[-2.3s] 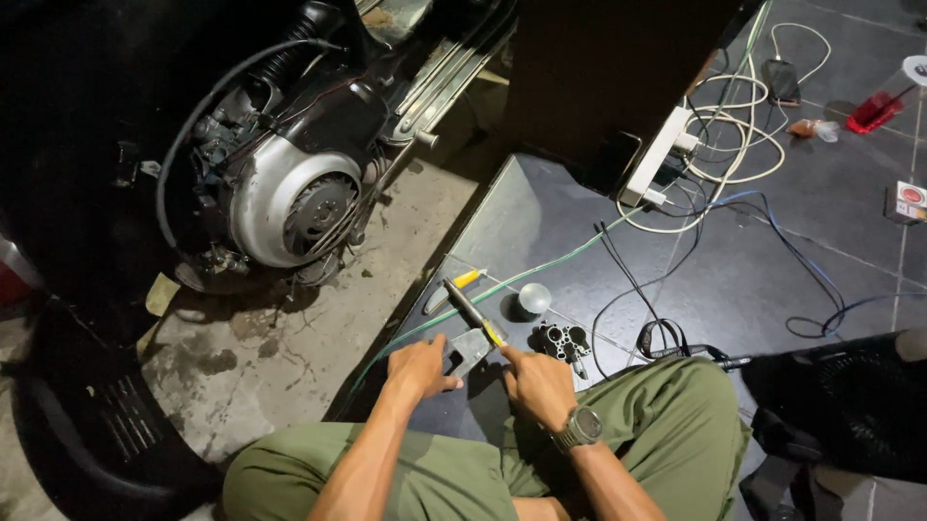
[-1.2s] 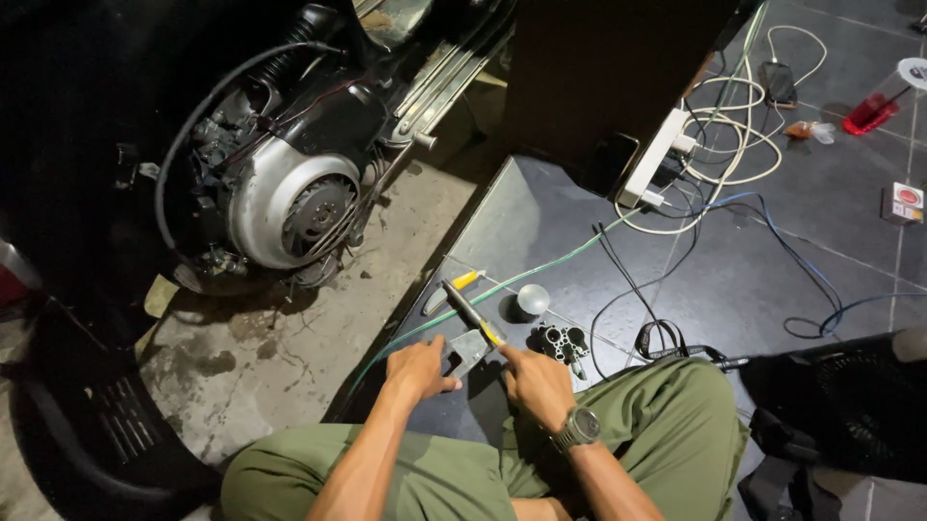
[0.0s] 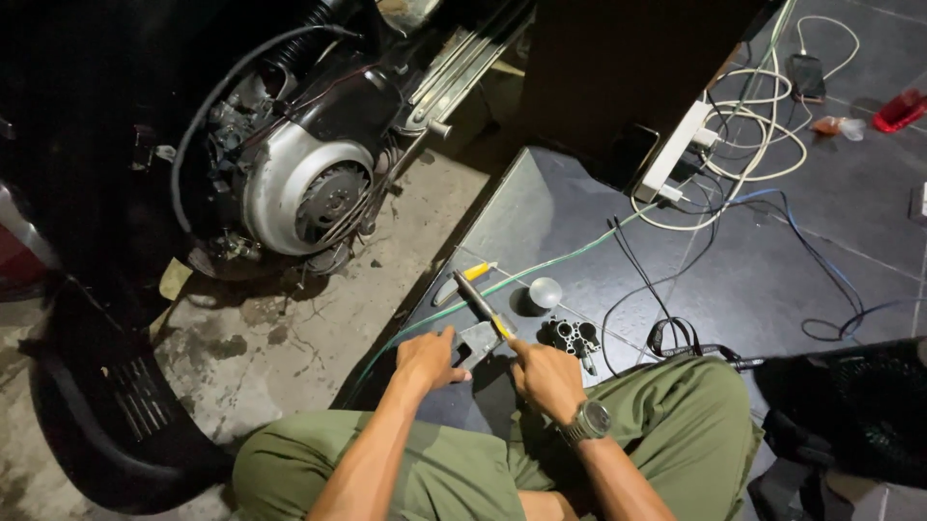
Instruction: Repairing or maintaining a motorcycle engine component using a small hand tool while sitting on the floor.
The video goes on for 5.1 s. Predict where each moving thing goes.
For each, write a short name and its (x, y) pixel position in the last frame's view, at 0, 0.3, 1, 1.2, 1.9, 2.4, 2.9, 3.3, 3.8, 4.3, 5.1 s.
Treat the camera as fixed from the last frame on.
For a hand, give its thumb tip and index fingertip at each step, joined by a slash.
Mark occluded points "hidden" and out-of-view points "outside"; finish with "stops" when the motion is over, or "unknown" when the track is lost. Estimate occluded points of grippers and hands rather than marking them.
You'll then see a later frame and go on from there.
left hand: (462, 375)/(446, 337) (463, 375)/(447, 338) (463, 375)/(447, 335) (462, 375)/(446, 337) (462, 376)/(446, 338) (463, 375)/(441, 344) (463, 375)/(437, 346) (465, 377)/(438, 345) (465, 374)/(438, 346) (447, 353)/(440, 343) (448, 353)/(439, 338)

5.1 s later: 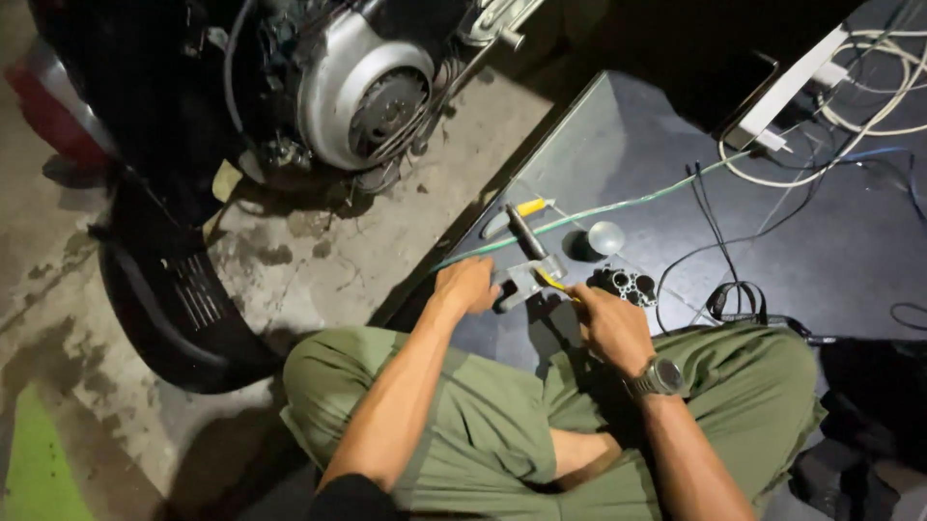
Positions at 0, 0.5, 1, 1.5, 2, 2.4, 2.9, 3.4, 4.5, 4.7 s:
small yellow-handled brush: (555, 282) (546, 284) (549, 281) (535, 298) (523, 303) (519, 300) (538, 292) (556, 280) (552, 276) (540, 282)
right hand: (580, 318)/(571, 299) (574, 318)/(569, 297) (569, 310)/(575, 302) (554, 326)/(563, 319) (546, 324)/(549, 320) (545, 325)/(544, 315) (559, 318)/(563, 315) (578, 307)/(574, 295) (571, 303)/(570, 293) (558, 310)/(555, 296)

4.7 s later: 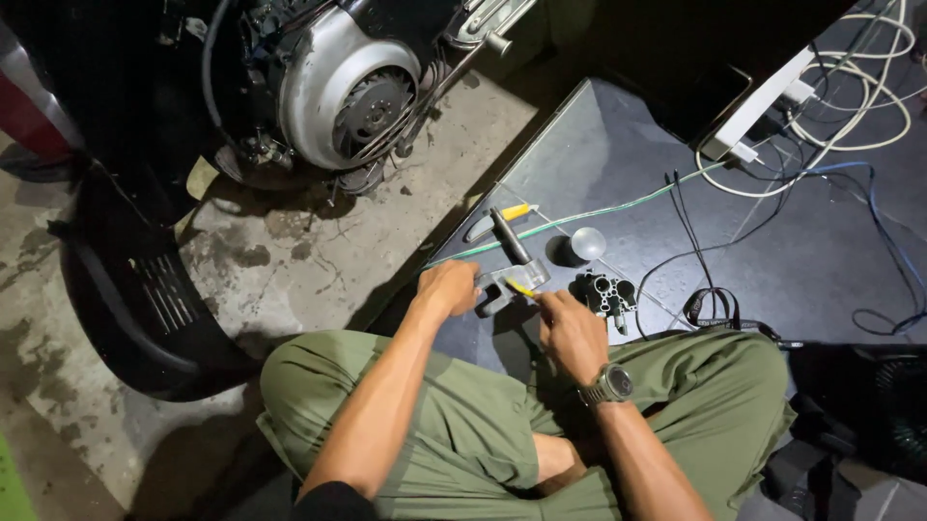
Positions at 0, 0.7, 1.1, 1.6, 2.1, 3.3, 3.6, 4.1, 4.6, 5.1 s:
small yellow-handled brush: (524, 289) (527, 287) (525, 287) (530, 282) (545, 276) (553, 278) (552, 280) (531, 281) (526, 286) (535, 281)
left hand: (475, 291)/(472, 276) (475, 292)/(474, 274) (476, 290)/(475, 275) (476, 290)/(474, 274) (472, 296)/(470, 291) (499, 311)/(482, 277) (499, 311)/(481, 278) (504, 317)/(484, 287) (504, 306)/(482, 293) (483, 296)/(479, 292)
right hand: (542, 318)/(539, 304) (548, 319)/(542, 302) (542, 321)/(537, 301) (549, 317)/(542, 297) (569, 315)/(557, 291) (568, 312)/(558, 295) (572, 313)/(561, 298) (553, 306)/(541, 294) (544, 311)/(532, 298) (560, 304)/(548, 295)

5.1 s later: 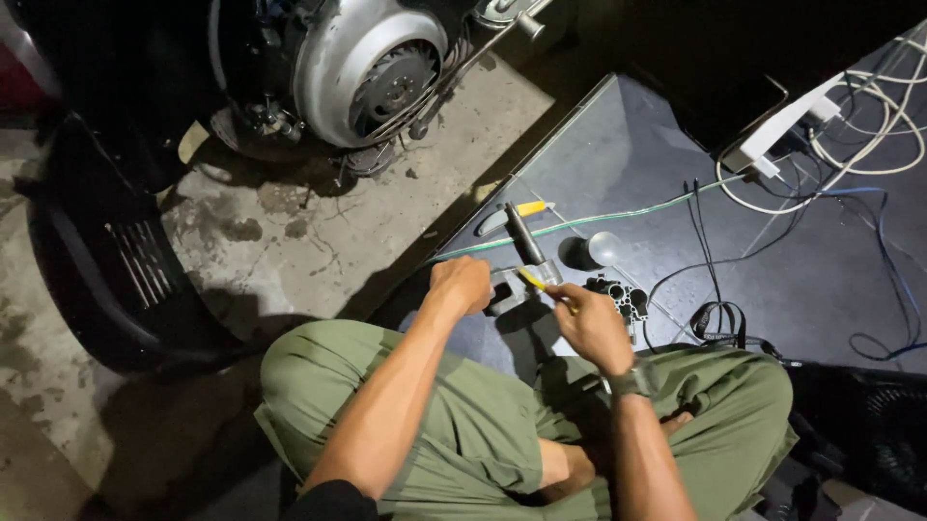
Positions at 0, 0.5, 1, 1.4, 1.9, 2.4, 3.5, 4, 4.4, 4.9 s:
small yellow-handled brush: (536, 282) (548, 289) (551, 289) (554, 289) (543, 285) (526, 284) (523, 289) (509, 281) (509, 282) (509, 292)
right hand: (559, 308)/(547, 297) (577, 314)/(564, 307) (576, 315)/(564, 307) (579, 315)/(567, 307) (567, 311)/(554, 302) (544, 308)/(534, 301) (545, 312)/(534, 306) (528, 310)/(517, 297) (524, 312)/(518, 299) (526, 325)/(521, 307)

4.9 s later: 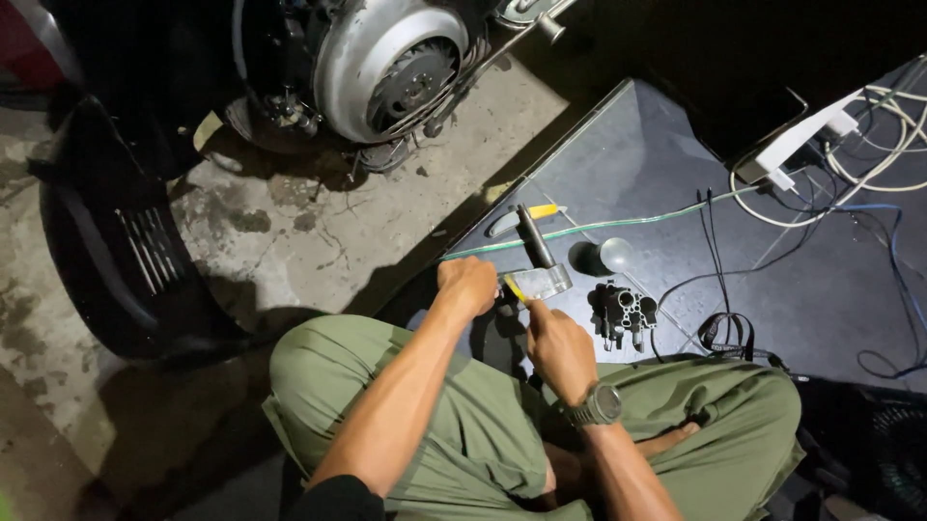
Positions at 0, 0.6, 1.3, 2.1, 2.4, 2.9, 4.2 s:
small yellow-handled brush: (517, 292) (516, 289) (529, 287) (506, 294) (512, 288) (510, 288) (566, 287)
right hand: (533, 327)/(528, 308) (527, 323)/(523, 306) (538, 320)/(535, 302) (517, 325)/(512, 307) (526, 321)/(521, 302) (524, 321)/(519, 301) (576, 315)/(569, 302)

